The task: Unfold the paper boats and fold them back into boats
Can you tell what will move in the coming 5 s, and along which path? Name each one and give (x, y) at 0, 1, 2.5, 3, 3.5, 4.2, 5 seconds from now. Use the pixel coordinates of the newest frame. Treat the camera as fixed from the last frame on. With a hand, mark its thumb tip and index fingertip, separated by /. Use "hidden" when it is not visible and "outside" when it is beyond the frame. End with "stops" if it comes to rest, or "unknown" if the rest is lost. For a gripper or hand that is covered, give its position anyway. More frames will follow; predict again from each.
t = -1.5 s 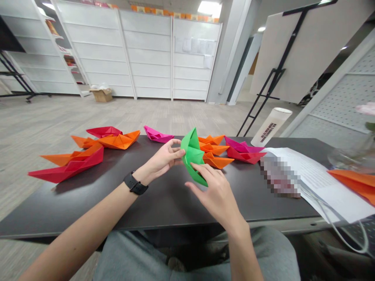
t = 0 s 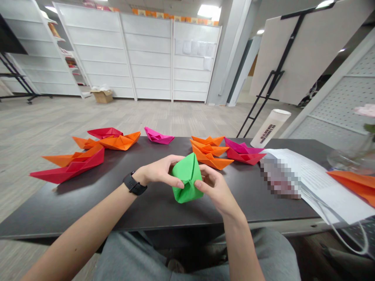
green paper boat: (187, 179) (195, 170) (184, 172) (198, 151) (201, 155) (199, 161) (195, 153)
left hand: (184, 189)/(195, 172) (176, 175)/(179, 184) (173, 176)/(184, 157) (177, 145)/(169, 139) (188, 163)/(190, 140) (187, 153)/(188, 138) (180, 145)/(172, 134)
right hand: (195, 181)/(193, 174) (194, 197)/(185, 193) (202, 177)/(203, 179) (219, 166)/(220, 168) (213, 164)/(203, 161) (209, 169)/(204, 162) (207, 165)/(207, 155)

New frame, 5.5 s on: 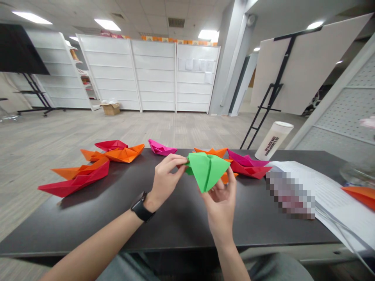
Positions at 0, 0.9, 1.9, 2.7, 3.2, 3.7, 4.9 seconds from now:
green paper boat: (206, 169) (199, 204) (194, 197) (198, 189) (192, 191) (207, 187) (239, 188)
left hand: (188, 167)/(188, 163) (191, 183)/(203, 187) (191, 171)/(185, 172) (184, 169)/(182, 167) (185, 173)/(187, 171) (176, 181)/(184, 178) (195, 183)/(204, 172)
right hand: (200, 185)/(223, 167) (207, 188)/(214, 167) (239, 180)/(238, 177) (238, 203)/(228, 213) (208, 217)/(215, 214) (234, 180)/(240, 188) (267, 178)/(259, 182)

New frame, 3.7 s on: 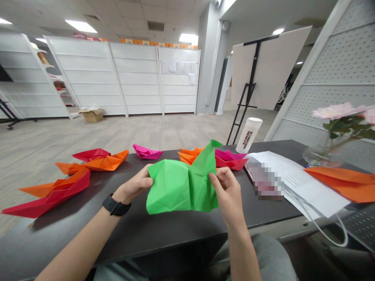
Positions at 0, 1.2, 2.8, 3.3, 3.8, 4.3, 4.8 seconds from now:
green paper boat: (185, 183) (214, 180) (176, 186) (129, 266) (155, 268) (169, 249) (153, 246)
left hand: (153, 181)/(165, 178) (174, 181)/(185, 170) (130, 206)/(109, 203) unknown
right hand: (209, 174)/(216, 181) (234, 168)/(231, 173) (227, 181)/(224, 174) (158, 228)/(165, 205) (159, 238)/(160, 208) (173, 226)/(169, 203) (178, 212)/(174, 196)

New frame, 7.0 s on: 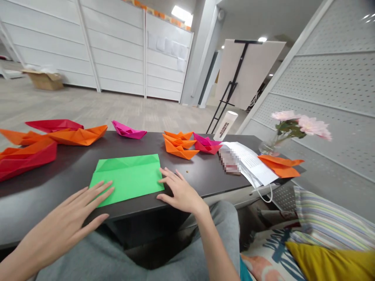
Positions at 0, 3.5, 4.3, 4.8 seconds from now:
green paper boat: (129, 179) (145, 175) (142, 178) (147, 170)
left hand: (105, 220)/(115, 191) (122, 184)/(125, 179) unknown
right hand: (155, 202)/(155, 181) (156, 179)/(156, 181) (156, 185)/(151, 178) (155, 183)/(157, 167)

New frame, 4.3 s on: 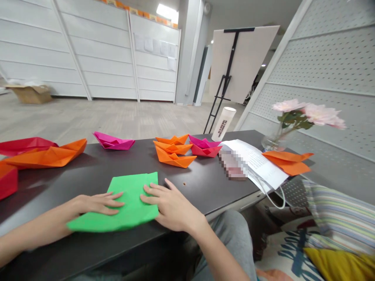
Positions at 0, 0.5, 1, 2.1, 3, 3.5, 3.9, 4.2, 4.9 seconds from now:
green paper boat: (128, 203) (133, 192) (122, 189) (131, 196) (133, 192) (130, 192) (131, 192) (130, 192) (128, 189)
right hand: (146, 211)/(140, 200) (144, 208)/(147, 185) (144, 203)/(155, 172) (148, 208)/(146, 195) (153, 218)/(146, 204) (142, 218)/(137, 197) (154, 202)/(154, 209) (154, 200)/(156, 209) (155, 202)/(155, 186)

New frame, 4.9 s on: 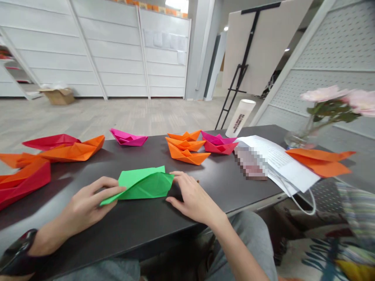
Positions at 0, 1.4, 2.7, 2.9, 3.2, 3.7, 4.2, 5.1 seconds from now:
green paper boat: (142, 184) (141, 188) (143, 203) (144, 201) (147, 204) (152, 199) (152, 198) (151, 196)
left hand: (114, 196)/(123, 193) (130, 207)/(137, 201) (105, 244)/(134, 209) (94, 263)/(134, 215) (112, 258)/(145, 224) (139, 206)/(136, 202) (143, 198)/(151, 197) (147, 208)/(150, 195)
right hand: (169, 199)/(169, 183) (163, 202)/(159, 196) (157, 210)/(157, 206) (159, 206)/(159, 203) (159, 208)/(158, 201) (159, 206)/(155, 205) (160, 207)/(154, 201) (157, 212)/(152, 199)

